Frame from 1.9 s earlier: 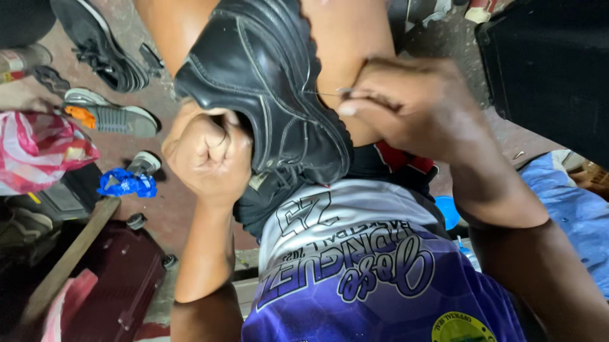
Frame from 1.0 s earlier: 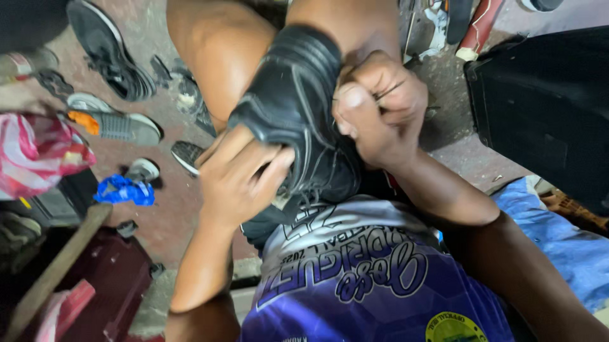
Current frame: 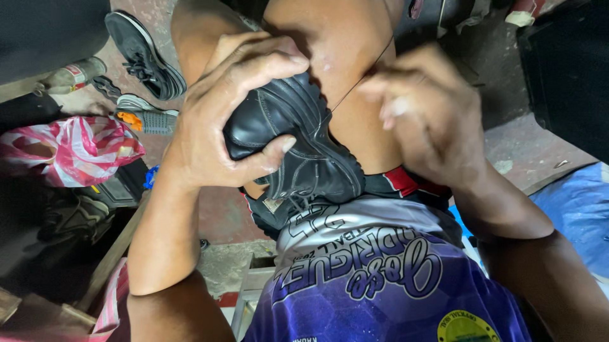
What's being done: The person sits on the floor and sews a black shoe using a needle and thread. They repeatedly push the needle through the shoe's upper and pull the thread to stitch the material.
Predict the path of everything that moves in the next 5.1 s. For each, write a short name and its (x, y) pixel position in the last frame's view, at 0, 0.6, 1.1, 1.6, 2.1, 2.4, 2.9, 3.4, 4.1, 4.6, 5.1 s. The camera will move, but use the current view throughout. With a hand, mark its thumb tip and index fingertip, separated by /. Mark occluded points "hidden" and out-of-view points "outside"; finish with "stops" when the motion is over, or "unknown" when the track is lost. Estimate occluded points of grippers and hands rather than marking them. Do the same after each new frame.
black leather shoe: (300, 138) (295, 144) (292, 144) (279, 149) (297, 136) (292, 153) (295, 148) (304, 150) (310, 136) (266, 182) (311, 173)
wooden-handled stitching awl: (358, 111) (330, 133) (321, 130) (342, 127) (363, 124) (369, 114) (361, 122) (362, 111) (381, 96) (513, 80) (374, 142)
black thread: (362, 76) (361, 77) (361, 77) (361, 77) (249, 123) (229, 128) (281, 142) (227, 110) (240, 93) (416, 43) (371, 85)
left hand: (291, 142)/(290, 68) (284, 131)/(280, 72) (283, 129)/(282, 74) (280, 128)/(272, 70) (168, 146)/(159, 135) (272, 172)/(261, 156) (253, 153)/(259, 143) (281, 131)/(279, 136) (289, 126)/(292, 126) (256, 178)/(241, 177) (330, 169)/(328, 167)
right hand: (390, 98)/(363, 84) (344, 137)/(322, 121) (346, 148)/(326, 122) (309, 129)/(316, 120) (340, 123)/(345, 115) (349, 115)/(356, 109) (339, 125)/(346, 118) (355, 112)/(351, 109) (362, 97)/(407, 98) (470, 82)/(547, 93) (347, 156)/(387, 137)

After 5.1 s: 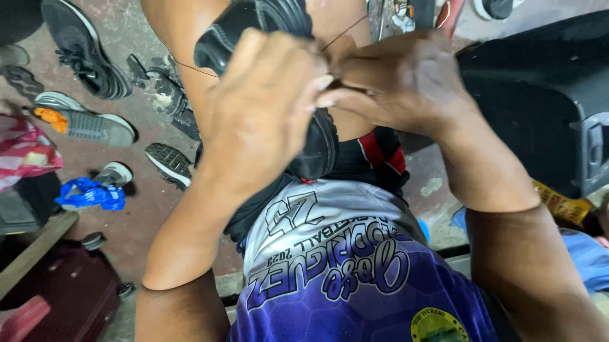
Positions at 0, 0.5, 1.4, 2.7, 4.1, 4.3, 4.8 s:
black leather shoe: (295, 85) (290, 85) (255, 61) (271, 85) (258, 60) (270, 66) (283, 62)
wooden-handled stitching awl: (347, 84) (370, 75) (455, 135) (337, 73) (321, 16) (331, 37) (362, 71)
black thread: (341, 36) (325, 52) (326, 92) (186, 82) (343, 15) outside (366, 24)
left hand: (314, 85)/(315, 72) (296, 86)/(293, 12) (323, 110)/outside (122, 109)/(115, 115) (239, 70)/(206, 102) (232, 77)/(213, 88) (237, 59)/outside
right hand: (321, 98)/(358, 80) (334, 90)/(341, 77) (437, 124)/(463, 107) (285, 113)/(306, 17) outside/(302, 20) outside (341, 64)/(327, 43)

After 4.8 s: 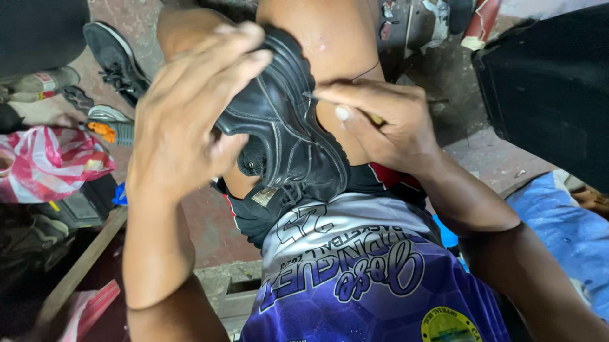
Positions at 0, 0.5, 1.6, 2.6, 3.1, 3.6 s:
black leather shoe: (285, 123) (286, 114) (284, 113) (304, 113) (287, 129) (287, 125)
wooden-handled stitching awl: (366, 114) (338, 109) (313, 97) (371, 75) (332, 88) (308, 93)
black thread: (364, 73) (364, 73) (364, 73) (246, 93) (201, 101) (202, 108)
left hand: (245, 120)/(249, 58) (284, 91)/(275, 48) (268, 100)/(269, 41) (222, 167)/(215, 141) (264, 113)/(264, 108) (266, 114)/(257, 125)
right hand: (346, 107)/(331, 90) (338, 110)/(319, 95) (326, 106)/(323, 88) (346, 70)/(347, 73) (335, 88)/(324, 86) (312, 108)/(327, 94)

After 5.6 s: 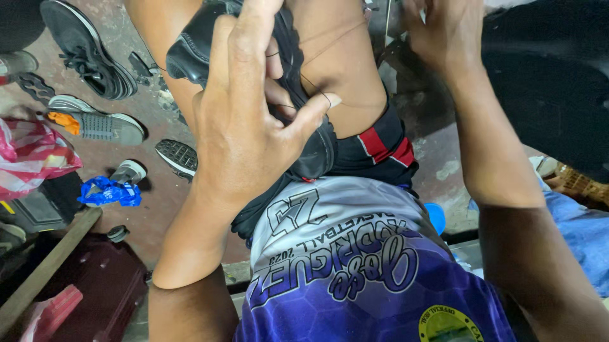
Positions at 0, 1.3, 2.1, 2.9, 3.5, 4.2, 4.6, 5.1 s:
black leather shoe: (281, 85) (254, 85) (265, 85) (255, 87) (259, 76) (278, 70) (274, 64) (279, 67)
wooden-handled stitching awl: hidden (319, 62) (364, 83) (287, 42) (273, 20) (370, 65) (344, 41) (310, 61)
black thread: (328, 48) (303, 50) (320, 47) (161, 68) outside (361, 10) stops
left hand: (317, 110)/(261, 13) (227, 96)/(208, 119) (239, 96)/(228, 105) (242, 95)/(235, 88) (238, 103)/(230, 114) (244, 37)/outside (245, 55)/outside (248, 55)/outside

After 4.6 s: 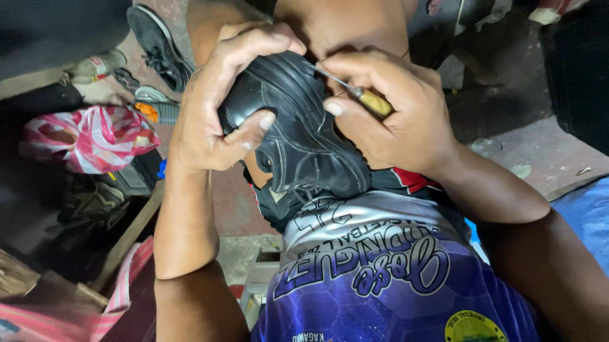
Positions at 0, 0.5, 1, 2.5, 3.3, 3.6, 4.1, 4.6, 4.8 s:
black leather shoe: (295, 128) (300, 129) (297, 132) (288, 147) (298, 146) (304, 148) (305, 147) (294, 117) (298, 118)
wooden-handled stitching awl: (366, 98) (332, 116) (328, 117) (349, 115) hidden hidden hidden hidden (371, 89)
black thread: (386, 68) (386, 68) (386, 68) (264, 139) hidden hidden hidden hidden hidden
left hand: (271, 119)/(276, 44) (275, 115)/(281, 58) (273, 115)/(279, 67) (230, 163)/(228, 164) (262, 107)/(253, 103) (276, 114)/(275, 99) (271, 114)/(272, 93) (260, 114)/(256, 109) (273, 122)/(267, 123)
right hand: (337, 101)/(333, 68) (349, 118)/(327, 99) (350, 127)/(322, 106) (335, 123)/(331, 108) (338, 112)/(308, 108) (330, 125)/(314, 114) (337, 119)/(316, 111) (328, 110)/(328, 91) (356, 118)/(379, 93)

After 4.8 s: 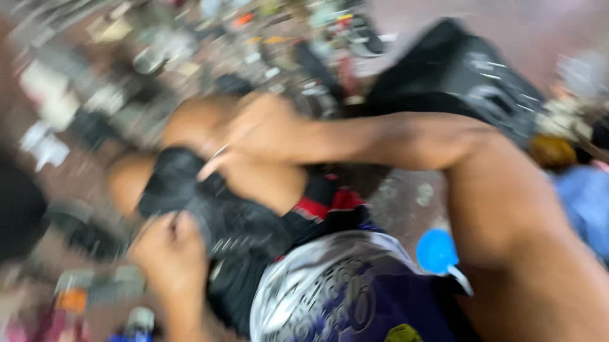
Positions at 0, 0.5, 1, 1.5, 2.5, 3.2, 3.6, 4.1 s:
black leather shoe: (205, 209) (177, 212) (209, 206) (197, 214) (198, 215) (183, 210) (192, 207) (183, 206)
wooden-handled stitching awl: (224, 150) (276, 132) hidden hidden (232, 179) (223, 172) (252, 170) (262, 160)
black thread: hidden (232, 151) (224, 160) (223, 169) (222, 187) (159, 229) (233, 174) (227, 170)
left hand: (183, 219)/(179, 224) (177, 226)/(157, 225) (179, 184)/(167, 173) (231, 192)/(160, 154) (209, 194)/(148, 162) (106, 282)/(111, 305) (176, 233)/(166, 233) (139, 250)/(154, 265)
right hand: (221, 168)/(234, 154) (254, 147)/(281, 125) (229, 190)/(214, 163) (227, 163)/(224, 152) (233, 160)/(214, 147) (198, 217)/(185, 161) (248, 206)/(218, 136) (244, 174)/(248, 164)

